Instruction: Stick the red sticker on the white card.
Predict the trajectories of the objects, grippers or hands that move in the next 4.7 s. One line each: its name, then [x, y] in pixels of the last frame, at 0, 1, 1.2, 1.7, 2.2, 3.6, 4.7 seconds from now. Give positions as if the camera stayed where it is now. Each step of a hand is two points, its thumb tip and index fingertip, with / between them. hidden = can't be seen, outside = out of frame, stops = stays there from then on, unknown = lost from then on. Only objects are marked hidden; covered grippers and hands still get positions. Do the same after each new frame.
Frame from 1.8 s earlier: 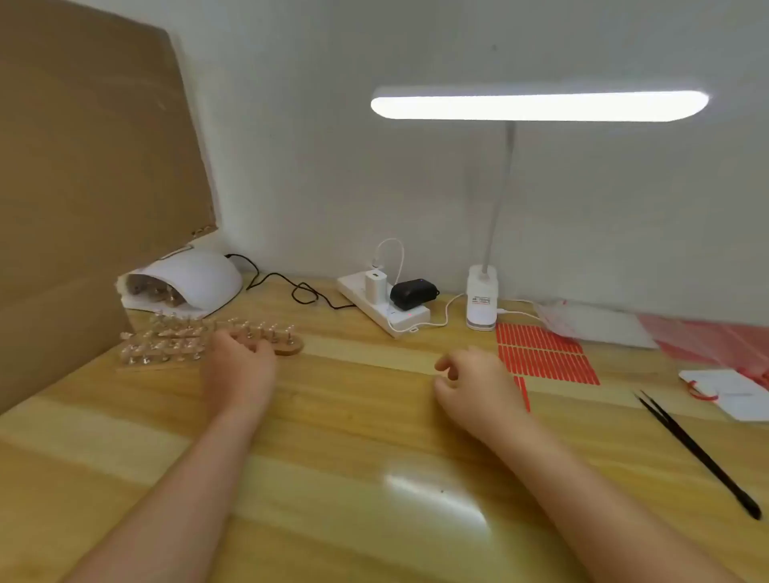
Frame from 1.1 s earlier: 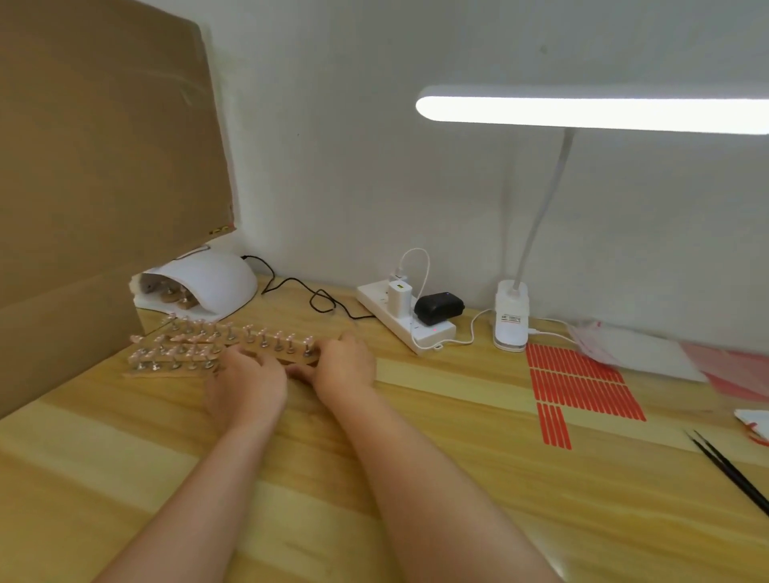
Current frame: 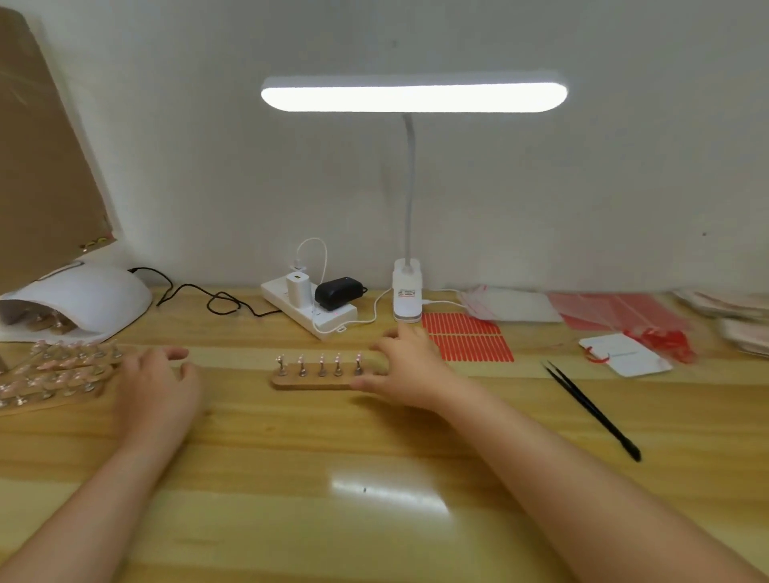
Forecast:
white Handmade Nail card: [625, 353] [620, 347] [644, 329] [718, 308] [646, 292] [499, 436] [502, 478]
left hand: [184, 364]/[181, 353] [395, 356]/[409, 341] [403, 359]/[418, 346] [426, 379]/[443, 371] [434, 374]/[449, 371] [486, 421]/[472, 397] [444, 390]/[436, 357]
right hand: [347, 379]/[367, 344] [639, 343]/[645, 364] [674, 328]/[671, 340] outside/[763, 326] [708, 289]/[679, 305] [653, 343]/[651, 317] [471, 431]/[472, 386]

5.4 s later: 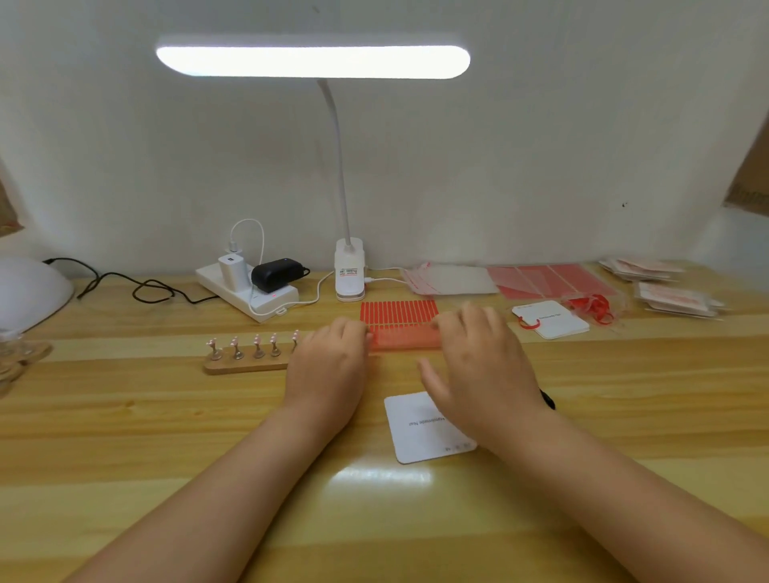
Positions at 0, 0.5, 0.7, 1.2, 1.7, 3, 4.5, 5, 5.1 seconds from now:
white Handmade Nail card: [427, 427] [427, 427] [427, 427] [427, 427] [427, 427] [427, 427] [475, 273] [422, 297] [417, 304]
sheet of red sticker strips: [401, 328] [420, 333] [411, 342] [422, 347] [419, 349] [399, 323] [451, 355] stops
single red sticker strip: hidden hidden hidden hidden hidden hidden [442, 334] [412, 339] [406, 342]
left hand: [362, 341]/[358, 344] [410, 350]/[404, 319] [399, 344]/[394, 317] [391, 345]/[392, 339] [392, 342]/[386, 343] [348, 317]/[352, 320] [432, 310]/[425, 326] [398, 305]/[393, 314] [395, 305]/[386, 317]
right hand: [414, 356]/[435, 327] [428, 340]/[403, 332] [414, 356]/[395, 334] [425, 356]/[405, 341] [422, 355]/[401, 343] [419, 325]/[416, 320] [477, 252]/[460, 248] [452, 280]/[432, 265] [438, 287]/[434, 277]

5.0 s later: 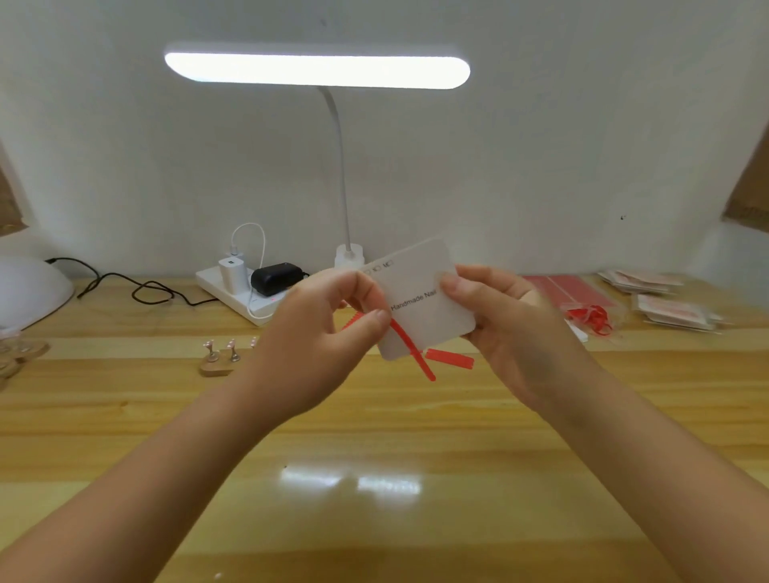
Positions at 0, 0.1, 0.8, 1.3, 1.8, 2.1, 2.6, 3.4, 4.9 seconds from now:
white Handmade Nail card: [418, 298] [413, 306] [383, 320] [396, 308] [383, 303] [388, 302] [387, 307] [389, 308] [401, 293]
single red sticker strip: [408, 343] [403, 346] [399, 278] [401, 275] [388, 265] [378, 257] [397, 279] [399, 280] [410, 268]
left hand: [395, 309]/[390, 317] [392, 309]/[384, 320] [363, 254]/[358, 259] [344, 234]/[322, 209] [402, 273]/[397, 277] [379, 243]/[374, 264] [394, 264]/[388, 286] [398, 267]/[394, 290] [384, 261]/[376, 281]
right hand: [449, 285]/[430, 270] [436, 292]/[433, 282] [408, 310]/[397, 301] [423, 275]/[411, 292] [400, 292]/[382, 276] [407, 296]/[425, 237] [397, 293]/[405, 257] [392, 296]/[399, 261] [438, 259]/[441, 249]

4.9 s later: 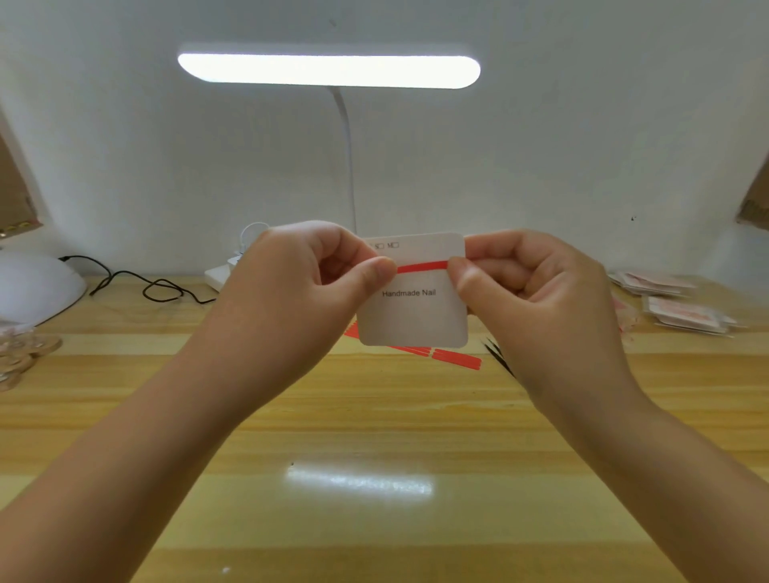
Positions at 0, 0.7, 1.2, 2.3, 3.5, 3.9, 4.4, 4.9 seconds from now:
white Handmade Nail card: [412, 291] [405, 294] [409, 296] [432, 302] [416, 314] [412, 383] [401, 379] [397, 385]
single red sticker strip: [419, 267] [409, 271] [411, 272] [432, 275] [415, 290] [406, 362] [401, 360] [387, 365]
left hand: [393, 260]/[385, 279] [385, 258]/[373, 284] [381, 262]/[372, 285] [406, 269]/[399, 279] [376, 275]/[397, 294] [411, 348]/[395, 356] [376, 351]/[393, 349] [398, 369]/[399, 337]
right hand: [448, 258]/[451, 248] [438, 261]/[441, 252] [441, 261]/[443, 249] [426, 276]/[425, 263] [445, 286]/[410, 283] [405, 351]/[409, 359] [421, 369]/[408, 359] [403, 382]/[389, 367]

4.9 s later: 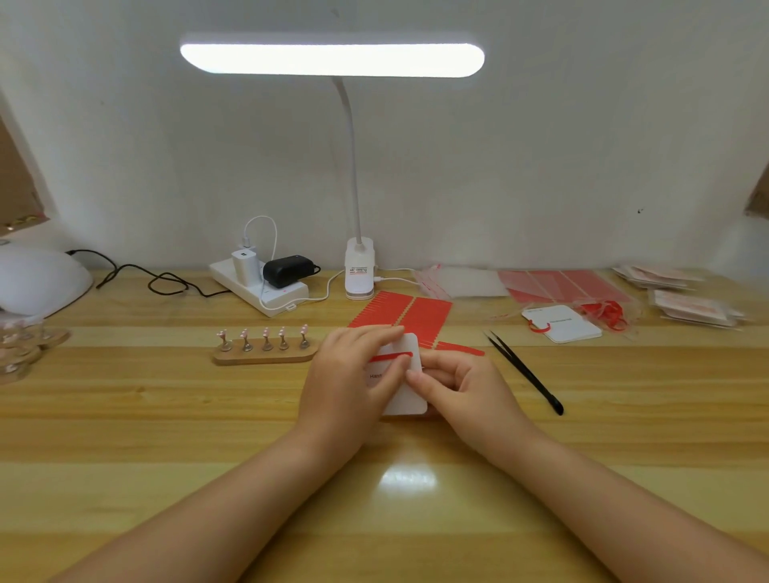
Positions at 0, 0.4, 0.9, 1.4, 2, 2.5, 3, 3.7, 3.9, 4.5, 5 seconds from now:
white Handmade Nail card: [400, 376] [399, 380] [399, 381] [404, 388] [405, 386] [404, 388] [408, 388] [404, 358] [402, 346] [403, 348] [406, 339]
single red sticker strip: [390, 356] [383, 358] [381, 360] [387, 360] [395, 361] [387, 363] [398, 354] [415, 341] [418, 333] [407, 324] [418, 320]
left hand: [402, 360]/[402, 328] [402, 359]/[401, 331] [401, 355]/[404, 338] [401, 360]/[404, 362] [408, 362]/[409, 356] [403, 359]/[404, 358] [403, 358]/[397, 366] [406, 324]/[416, 296] [396, 308]/[408, 301] [390, 307]/[391, 308] [389, 308]/[402, 285]
right hand: [406, 373]/[392, 358] [405, 380]/[384, 354] [403, 377]/[388, 350] [407, 380]/[391, 358] [408, 372]/[393, 355] [407, 374]/[391, 356] [404, 376]/[389, 361] [407, 339]/[411, 341] [416, 323]/[414, 333] [412, 324]/[408, 330] [421, 309]/[415, 322]

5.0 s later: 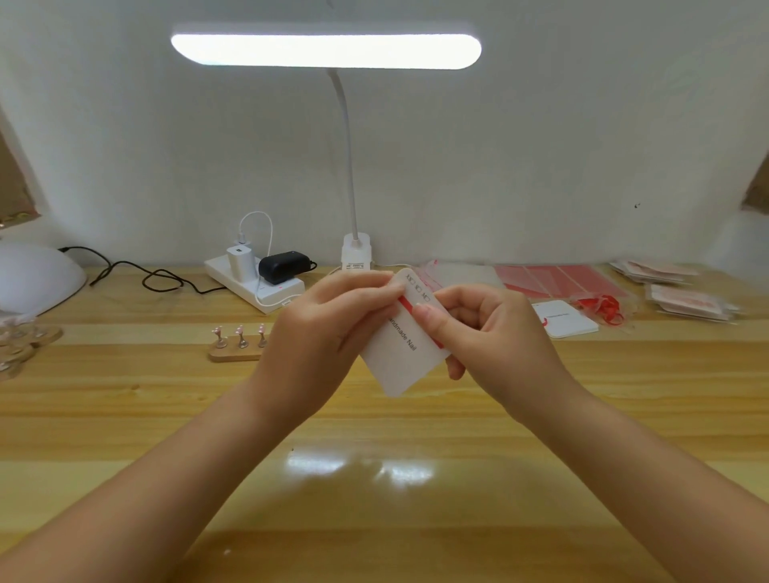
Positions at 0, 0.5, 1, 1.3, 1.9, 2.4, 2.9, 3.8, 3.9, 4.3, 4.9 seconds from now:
white Handmade Nail card: [402, 334] [402, 333] [405, 338] [406, 346] [409, 347] [416, 321] [413, 322] [415, 324] [413, 326] [410, 330] [410, 322]
single red sticker strip: [415, 315] [410, 310] [404, 310] [405, 322] [405, 320] [415, 291] [412, 294] [413, 296] [410, 299] [403, 301] [406, 286]
left hand: [385, 303]/[398, 280] [392, 294]/[396, 274] [382, 289]/[395, 298] [394, 308]/[400, 313] [389, 308]/[398, 318] [380, 285]/[398, 271] [383, 288]/[395, 284] [397, 285]/[390, 261] [398, 289]/[400, 270] [382, 288]/[401, 294] [398, 292]/[397, 258]
right hand: [417, 304]/[411, 318] [417, 306]/[412, 316] [418, 314]/[405, 314] [413, 317]/[396, 319] [414, 315]/[395, 307] [430, 291]/[416, 287] [424, 295]/[411, 292] [422, 294]/[411, 293] [421, 297]/[405, 294] [418, 298]/[409, 288] [413, 324]/[408, 332]

